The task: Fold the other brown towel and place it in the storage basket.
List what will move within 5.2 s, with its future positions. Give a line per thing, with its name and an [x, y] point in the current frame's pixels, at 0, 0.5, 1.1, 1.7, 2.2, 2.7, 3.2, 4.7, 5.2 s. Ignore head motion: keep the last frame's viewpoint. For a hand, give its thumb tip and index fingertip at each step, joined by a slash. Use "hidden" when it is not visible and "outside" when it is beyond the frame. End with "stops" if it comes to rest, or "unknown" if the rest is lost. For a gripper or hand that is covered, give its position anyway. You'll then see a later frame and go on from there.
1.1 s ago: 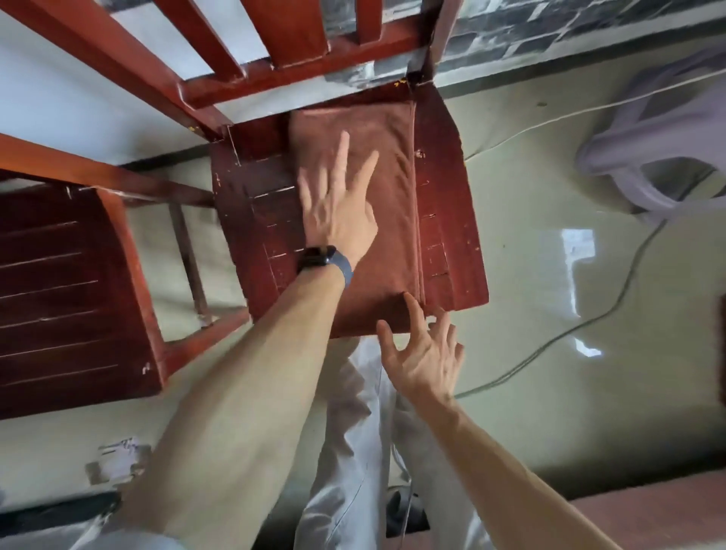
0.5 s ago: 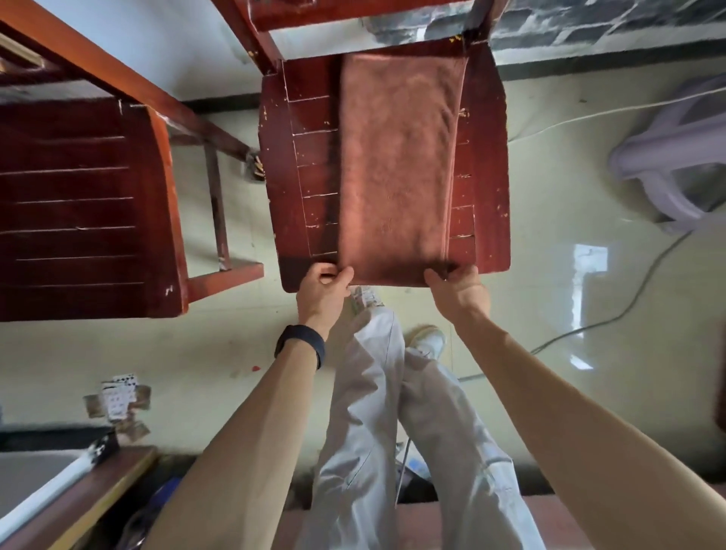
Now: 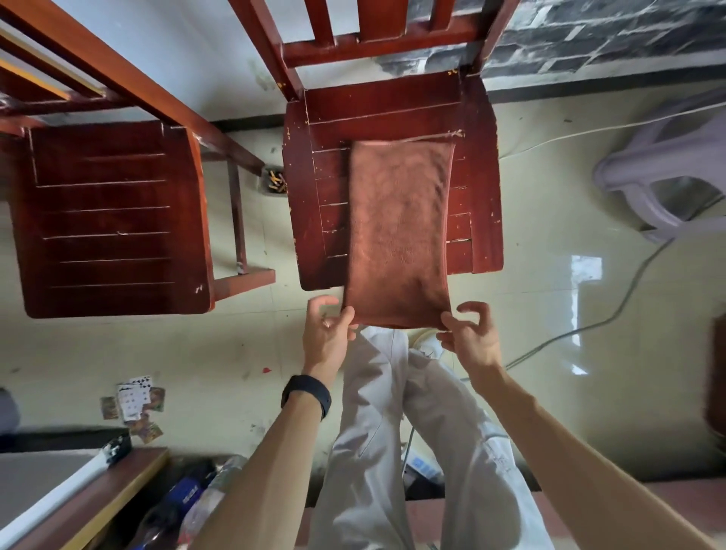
brown towel: [398, 234] [399, 207] [403, 205] [397, 204] [400, 206] [401, 206] outside hidden outside
left hand: [351, 310]/[340, 304] [355, 203]/[349, 213] [362, 157]/[350, 165] [368, 213]/[366, 177] [362, 201]/[347, 197] [359, 208]/[356, 187] [696, 35]/outside unknown
right hand: [446, 316]/[457, 311] [455, 205]/[456, 219] [453, 156]/[454, 178] [417, 204]/[431, 172] [434, 207]/[451, 202] [445, 218]/[448, 200] outside unknown

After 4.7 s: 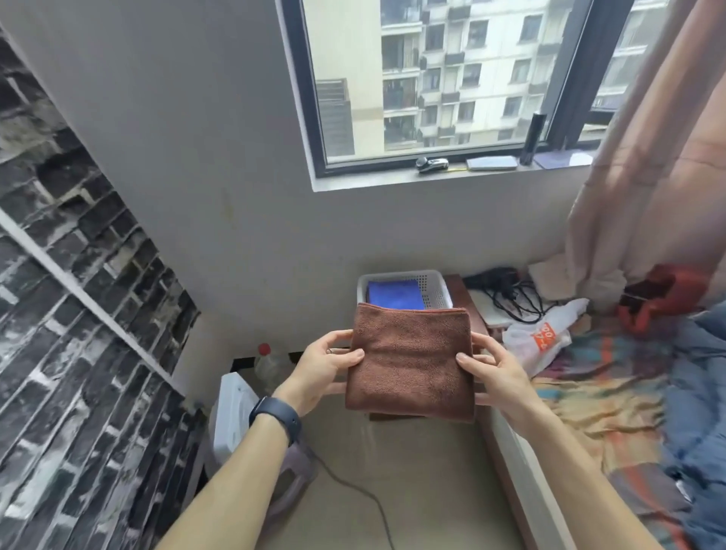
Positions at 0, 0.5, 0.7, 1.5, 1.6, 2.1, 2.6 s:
brown towel: [411, 362] [403, 318] [404, 311] [396, 301] stops
left hand: [363, 354]/[361, 336] [371, 309]/[370, 302] [374, 298]/[374, 294] [372, 290]/[369, 288] [372, 291]/[367, 290] [390, 289]/[382, 279] [383, 295]/[379, 285]
right hand: [456, 359]/[457, 338] [432, 305]/[429, 299] [430, 297]/[430, 296] [417, 283]/[418, 283] [416, 283]/[417, 283] [403, 288]/[406, 277] [403, 292]/[406, 283]

